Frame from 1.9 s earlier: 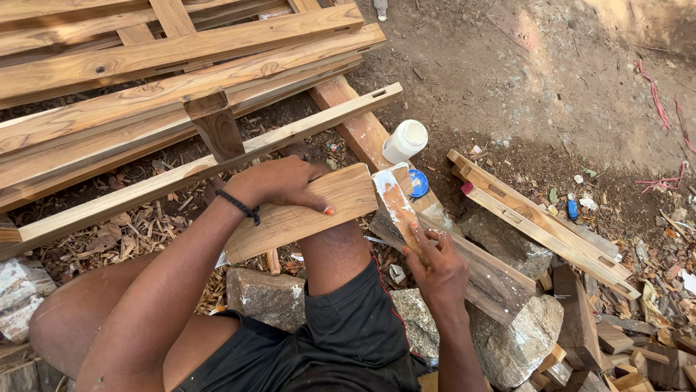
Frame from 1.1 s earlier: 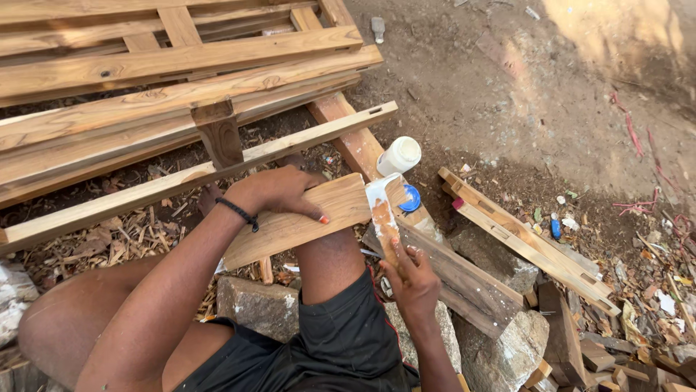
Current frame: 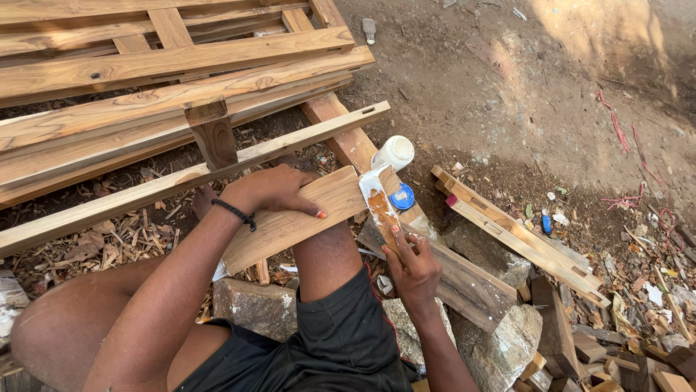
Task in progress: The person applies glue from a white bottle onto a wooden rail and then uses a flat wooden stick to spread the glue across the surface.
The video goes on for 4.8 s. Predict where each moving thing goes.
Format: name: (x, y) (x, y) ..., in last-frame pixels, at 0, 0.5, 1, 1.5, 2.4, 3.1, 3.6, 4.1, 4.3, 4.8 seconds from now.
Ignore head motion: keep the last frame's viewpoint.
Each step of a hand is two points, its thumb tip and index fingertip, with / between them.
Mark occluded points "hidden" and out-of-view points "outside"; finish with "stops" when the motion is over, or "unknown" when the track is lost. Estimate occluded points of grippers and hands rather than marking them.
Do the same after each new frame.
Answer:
flat wooden glue spreader stick: (385, 220) (384, 218) (433, 200) (430, 213) (436, 212) (412, 213) (398, 208) (400, 198) (420, 197) (432, 222)
left hand: (323, 218)/(312, 190) (324, 220)/(316, 190) (324, 219)/(314, 186) (326, 219)/(316, 189) (324, 222)/(316, 192) (324, 222)/(314, 193) (325, 221)/(318, 191) (326, 221)/(315, 192) (326, 223)/(317, 192) (337, 231)/(319, 175)
right hand: (386, 249)/(396, 229) (385, 244)/(394, 226) (423, 225)/(438, 211) (420, 242)/(436, 229) (425, 238)/(440, 225) (410, 236)/(421, 220) (398, 235)/(408, 219) (401, 227)/(409, 211) (420, 223)/(429, 208) (433, 249)/(433, 226)

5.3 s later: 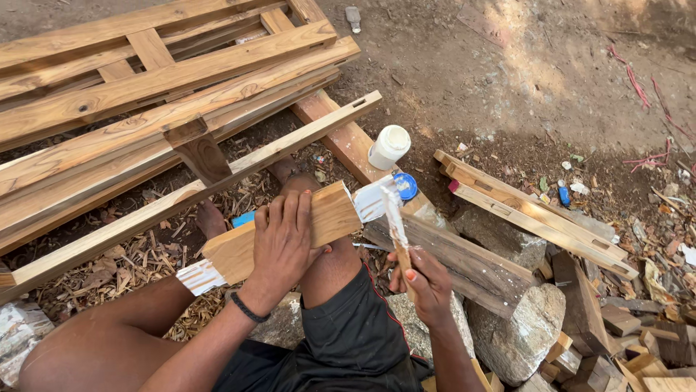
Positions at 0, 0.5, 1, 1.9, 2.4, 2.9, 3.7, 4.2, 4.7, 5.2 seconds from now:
flat wooden glue spreader stick: (399, 240) (374, 238) (378, 222) (433, 222) (390, 224) (384, 224) (400, 209) (419, 201) (420, 202) (415, 211)
left hand: (329, 255)/(305, 189) (323, 239)/(307, 181) (342, 241)/(315, 178) (338, 233)/(302, 214) (339, 227)/(304, 209) (336, 228)/(299, 207) (342, 229)/(303, 214) (342, 231)/(305, 212) (346, 233)/(308, 214) (344, 229)/(307, 208)
right hand: (411, 269)/(404, 243) (388, 272)/(382, 251) (398, 253)/(391, 233) (424, 253)/(443, 237) (387, 250)/(401, 233) (382, 249)/(394, 232) (395, 235)/(407, 223) (410, 230)/(427, 215) (412, 232)/(429, 216) (411, 239)/(427, 225)

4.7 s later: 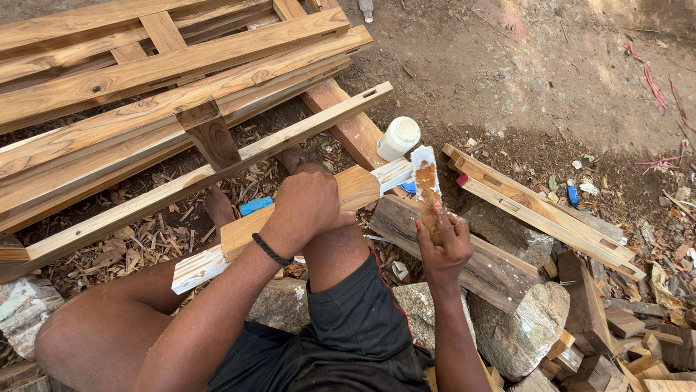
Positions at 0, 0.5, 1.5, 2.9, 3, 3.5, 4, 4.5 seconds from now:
short wooden rail with tenon ends: (300, 213) (297, 213) (253, 171) (213, 166) (205, 164) (161, 175) (312, 88) (230, 148)
flat wooden glue spreader stick: (428, 191) (424, 200) (436, 189) (420, 155) stops
left hand: (353, 219)/(316, 199) (351, 216)/(316, 194) (296, 197)/(275, 138) (254, 162)/(241, 165) (251, 161)/(235, 164) (226, 217)/(224, 197) (219, 172)/(191, 141) (263, 173)/(250, 143)
right hand: (419, 222)/(437, 206) (418, 229)/(435, 215) (438, 202)/(435, 192) (441, 95)/(448, 82) (425, 82)/(426, 69) (243, 200)/(220, 182) (304, 147)/(302, 124) (286, 157)/(278, 132)

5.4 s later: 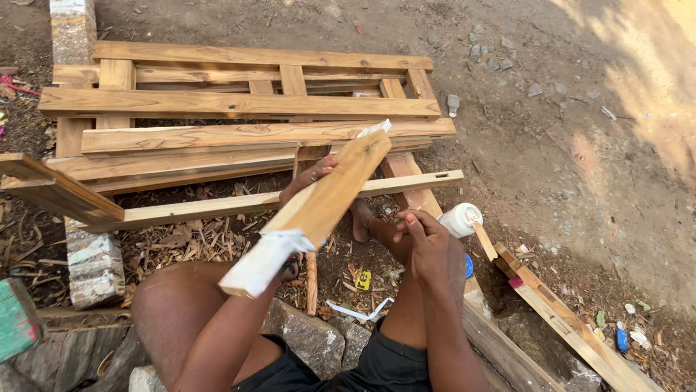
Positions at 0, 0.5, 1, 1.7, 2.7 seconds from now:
short wooden rail with tenon ends: (329, 193) (366, 212) (389, 218) (349, 189) (517, 158)
left hand: (333, 200)/(323, 172) (358, 234)/(371, 231) (317, 196)/(339, 198) (338, 226)/(322, 191) (327, 167)/(310, 142)
right hand: (409, 215)/(401, 213) (377, 227)/(364, 194) (388, 230)/(398, 206) (411, 194)/(443, 165) (498, 164)/(536, 151)

